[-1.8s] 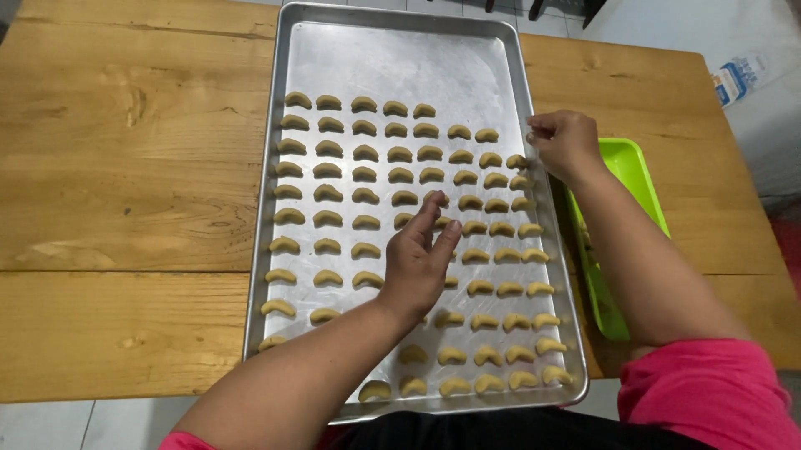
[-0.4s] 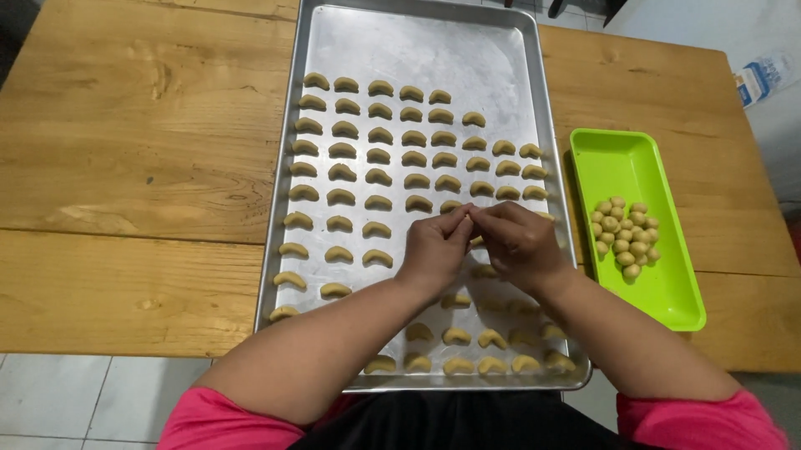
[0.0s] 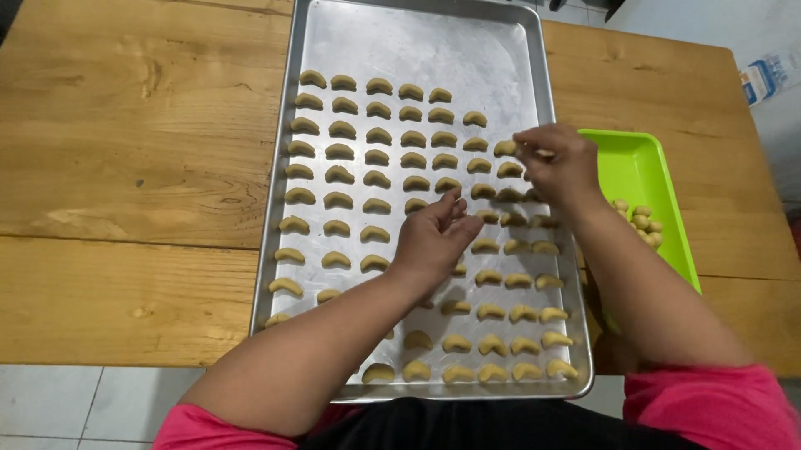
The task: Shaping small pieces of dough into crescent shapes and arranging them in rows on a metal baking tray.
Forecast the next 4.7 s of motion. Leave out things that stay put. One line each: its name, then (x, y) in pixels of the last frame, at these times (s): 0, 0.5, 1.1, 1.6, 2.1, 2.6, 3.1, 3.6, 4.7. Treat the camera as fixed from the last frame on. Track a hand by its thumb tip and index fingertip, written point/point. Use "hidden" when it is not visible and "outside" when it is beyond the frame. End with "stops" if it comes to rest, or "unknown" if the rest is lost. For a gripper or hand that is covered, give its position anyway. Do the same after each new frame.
crescent dough piece: (507, 148) (501, 128) stops
crescent dough piece: hidden hidden hidden (625, 235) (489, 318) hidden hidden hidden hidden
left hand: (480, 219)/(456, 191) (481, 224)/(459, 190) (492, 239)/(474, 205) (491, 227)/(474, 206) (433, 204)/(510, 213) (419, 211)/(483, 203) (419, 344)/(475, 207) (410, 304)/(477, 188) (414, 239)/(488, 182)
right hand: (520, 149)/(516, 134) (508, 132)/(507, 115) (617, 223)/(614, 205) (606, 239)/(611, 211) (487, 284)/(475, 169) (429, 363)/(456, 247) (450, 315)/(508, 197) (423, 354)/(467, 239) (454, 258)/(511, 167)

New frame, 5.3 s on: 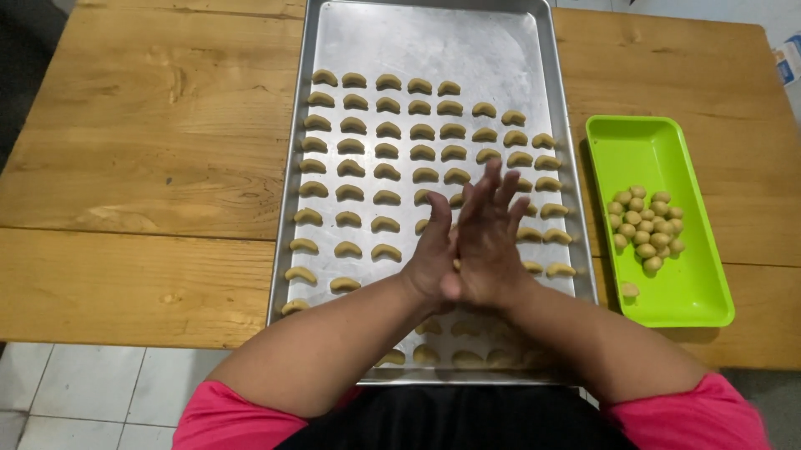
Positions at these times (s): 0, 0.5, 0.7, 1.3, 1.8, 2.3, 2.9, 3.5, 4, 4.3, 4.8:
crescent dough piece: (457, 264) (475, 310) (475, 310) (467, 319) (500, 242) (496, 222) (489, 216) (479, 211) (478, 207) (517, 124) (518, 103)
left hand: (429, 197)/(499, 173) (421, 191)/(499, 204) (414, 182)/(488, 185) (452, 188)/(483, 184) (506, 230)/(515, 226) (490, 216)/(485, 189) (485, 222)/(494, 208) (485, 220)/(486, 210) (494, 221)/(486, 206) (497, 230)/(469, 198) (496, 223)/(475, 196)
right hand: (453, 302)/(484, 181) (547, 225)/(514, 138) (499, 210)/(498, 162) (481, 325)/(460, 321) (503, 249)/(494, 239) (497, 228)/(488, 217) (491, 221)/(487, 209) (490, 220)/(484, 208) (486, 217)/(486, 210) (541, 141)/(544, 133) (546, 118)/(541, 109)

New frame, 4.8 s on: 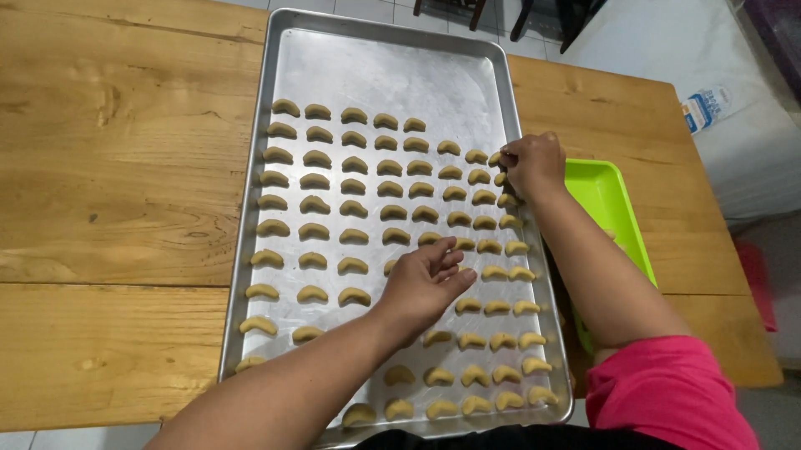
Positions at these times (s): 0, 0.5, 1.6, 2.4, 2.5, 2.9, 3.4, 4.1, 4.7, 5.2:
metal baking tray: (393, 202) (393, 202) (312, 215) (246, 162) (259, 146) (255, 153) (268, 153) (272, 153) (401, 179) (419, 185)
crescent dough piece: (497, 157) (290, 224) stops
left hand: (473, 272)/(447, 239) (477, 279)/(458, 242) (446, 440)/(434, 383) (232, 339)/(215, 331) (148, 317)/(142, 316) (377, 299)/(384, 281) (306, 315)/(310, 310) (404, 356)/(406, 324) (317, 440)/(343, 415) (272, 245)/(266, 231)
right hand: (506, 158)/(502, 150) (529, 210)/(531, 206) (428, 386)/(416, 375) (443, 210)/(442, 204) (424, 241)/(418, 226) (407, 299)/(405, 277) (359, 329)/(356, 320) (446, 265)/(440, 264) (442, 406)/(435, 394) (403, 321)/(399, 318)

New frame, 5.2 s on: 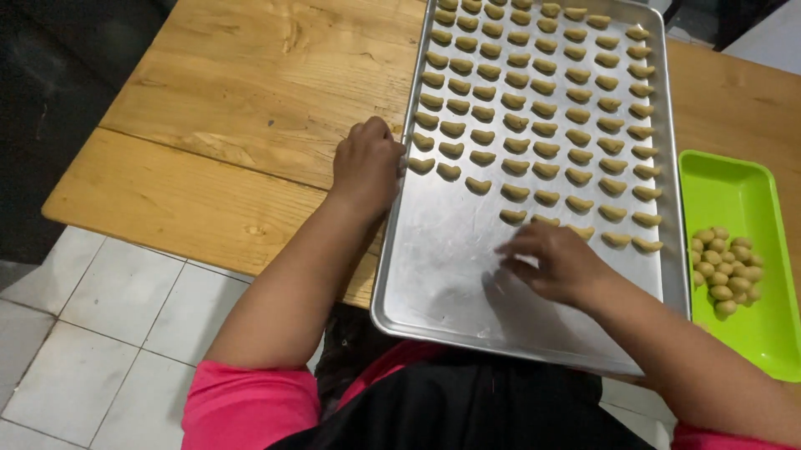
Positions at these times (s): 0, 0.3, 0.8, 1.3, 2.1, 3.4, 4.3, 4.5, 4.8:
left hand: (402, 172)/(400, 160) (420, 167)/(412, 146) (427, 147)/(425, 147) (411, 171)/(409, 159) (427, 165)/(415, 155) (465, 165)/(453, 126) (527, 153)/(574, 174) (504, 130)/(564, 160) (507, 208)/(588, 143)
right hand: (505, 262)/(501, 260) (444, 169)/(436, 159) (436, 166)/(427, 168) (458, 171)/(450, 161) (516, 187)/(512, 171) (696, 258)/(693, 245) (530, 232)/(536, 217) (499, 220)/(526, 145) (522, 240)/(569, 142)

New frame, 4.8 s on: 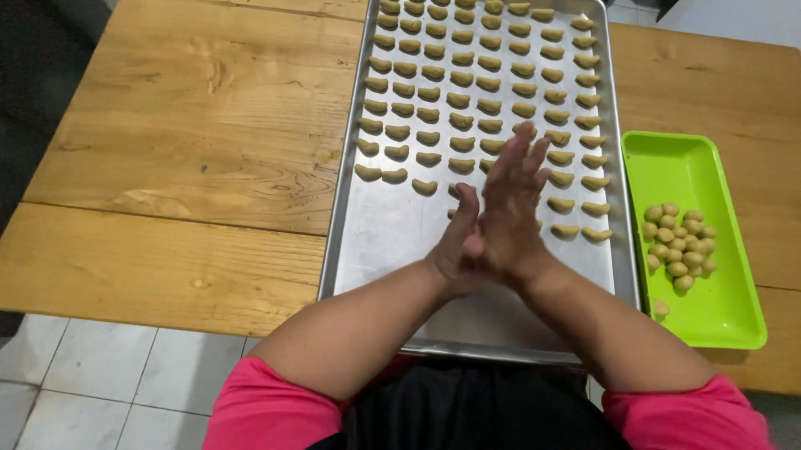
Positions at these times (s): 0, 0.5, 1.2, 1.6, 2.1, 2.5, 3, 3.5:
small dough ball: hidden hidden (487, 241) (494, 234) (475, 231) (461, 229) (468, 230) hidden
left hand: (436, 235)/(511, 154) (425, 211)/(502, 139) (440, 188)/(526, 169) (425, 162)/(529, 186) (427, 172)/(473, 175) (435, 165)/(479, 168) (441, 164)/(489, 173) (434, 180)/(509, 172)
right hand: (462, 260)/(494, 153) (460, 280)/(507, 169) (463, 286)/(514, 167) (527, 247)/(494, 160) (475, 231)/(468, 221) (475, 229)/(462, 221) (483, 227)/(480, 217) (457, 277)/(487, 170)

